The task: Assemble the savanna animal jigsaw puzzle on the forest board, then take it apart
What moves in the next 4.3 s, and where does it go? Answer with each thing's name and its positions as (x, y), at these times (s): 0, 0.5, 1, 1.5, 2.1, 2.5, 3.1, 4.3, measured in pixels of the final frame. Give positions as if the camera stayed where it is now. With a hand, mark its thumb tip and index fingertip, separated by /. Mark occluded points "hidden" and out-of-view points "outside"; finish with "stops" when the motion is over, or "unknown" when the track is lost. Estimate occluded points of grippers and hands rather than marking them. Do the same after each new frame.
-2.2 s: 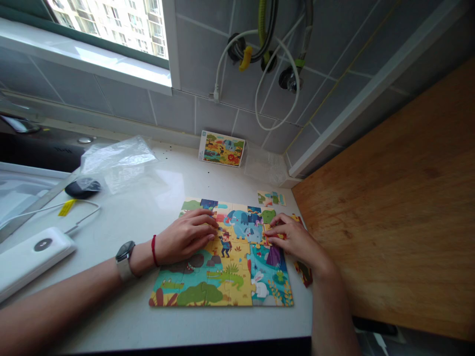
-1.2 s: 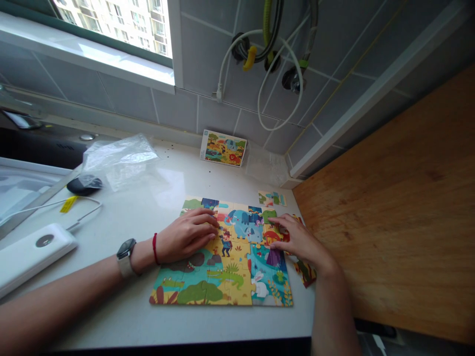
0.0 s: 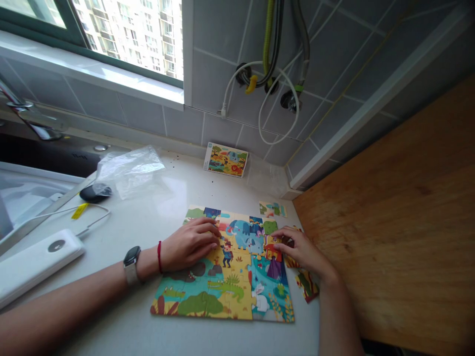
lion head puzzle piece: (274, 249) (271, 275) (263, 277) (258, 275) (256, 277) stops
left hand: (215, 244)/(220, 248) (214, 245)/(218, 250) (215, 246)/(217, 250) (215, 245)/(217, 249) (215, 245)/(216, 249) (214, 248)/(217, 250) (215, 272)/(231, 244) (214, 271)/(230, 243)
right hand: (272, 244)/(269, 239) (272, 260)/(269, 261) (266, 259)/(267, 261) (257, 278)/(251, 266) (252, 286)/(248, 260) (287, 281)/(281, 262) (271, 258)/(264, 243) (294, 269)/(288, 245)

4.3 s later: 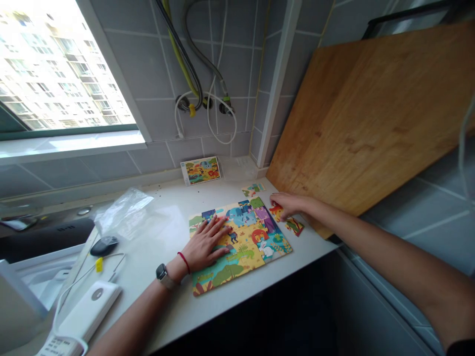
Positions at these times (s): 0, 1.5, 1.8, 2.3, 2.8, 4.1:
lion body and red plant puzzle piece: (277, 213) (271, 217) (272, 250) (274, 251) (273, 251) (277, 243)
left hand: (228, 250)/(231, 227) (228, 250)/(231, 228) (228, 249)/(231, 228) (228, 249)/(231, 228) (229, 250)/(231, 228) (266, 240)/(265, 242)
right hand: (283, 221)/(273, 208) (269, 216)/(264, 213) (264, 240)/(259, 241) (266, 240)/(268, 240) (263, 241)/(268, 240) (287, 241)/(273, 231)

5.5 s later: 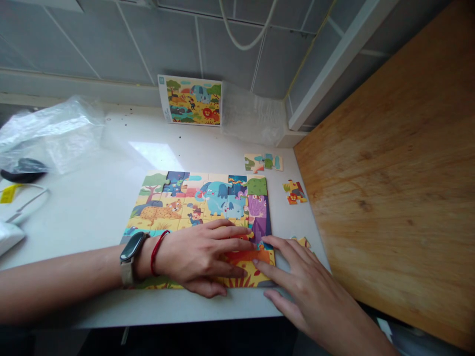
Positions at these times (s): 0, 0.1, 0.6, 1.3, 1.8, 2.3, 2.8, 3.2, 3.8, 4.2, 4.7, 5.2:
tree trunk puzzle piece: (302, 245) (302, 245) (299, 251) (289, 245) (264, 226) (258, 226) (259, 206) stops
left hand: (227, 297)/(245, 273) (226, 297)/(245, 271) (227, 276)/(226, 276) (227, 275)/(218, 276) (231, 271)/(235, 262) (232, 280)/(246, 259) (232, 275)/(241, 261) (233, 255)/(238, 246) (236, 253)/(245, 231) (236, 254)/(244, 231) (236, 255)/(247, 229) (235, 254)/(247, 228)
right hand: (272, 283)/(255, 263) (290, 281)/(276, 254) (308, 261)/(294, 244) (303, 241)/(292, 237) (278, 220)/(280, 218) (271, 228)/(271, 213) (265, 198)/(265, 194) (261, 198)/(261, 202) (260, 199)/(259, 199) (257, 201)/(258, 195) (256, 202)/(250, 190) (255, 195)/(251, 181)

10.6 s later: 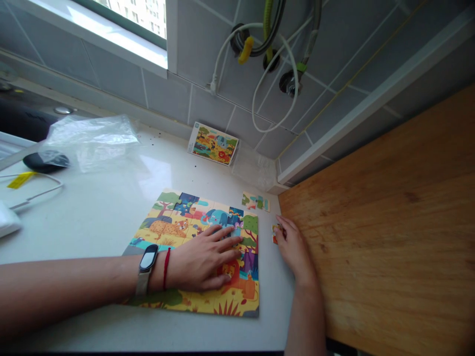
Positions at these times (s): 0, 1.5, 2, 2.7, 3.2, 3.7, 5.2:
lion cub face puzzle piece: (277, 233) (252, 266) (248, 269) (251, 267) (250, 267) (251, 267) (247, 265)
left hand: (229, 279)/(244, 256) (229, 275)/(238, 259) (229, 300)/(247, 276) (223, 295)/(241, 275) (224, 297)/(246, 276) (226, 299)/(248, 276) (229, 297)/(244, 276)
right hand: (276, 227)/(273, 216) (256, 251)/(258, 251) (257, 258)/(253, 258) (261, 260)/(255, 257) (259, 262)/(253, 261) (261, 261)/(253, 260) (241, 204)/(246, 191)

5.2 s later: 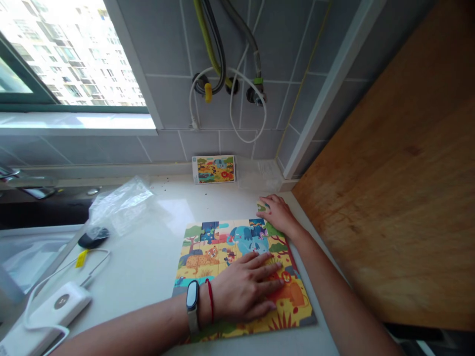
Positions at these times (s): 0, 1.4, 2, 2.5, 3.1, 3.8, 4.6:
giraffe and foliage puzzle piece: (263, 206) (260, 207) (228, 234) (201, 230) (200, 231) (200, 237) (202, 239)
right hand: (258, 212)/(258, 199) (266, 201)/(269, 196) (233, 225)/(239, 222) (233, 230)/(230, 232) (232, 232)/(229, 233) (231, 231)/(229, 233) (283, 210)/(279, 201)

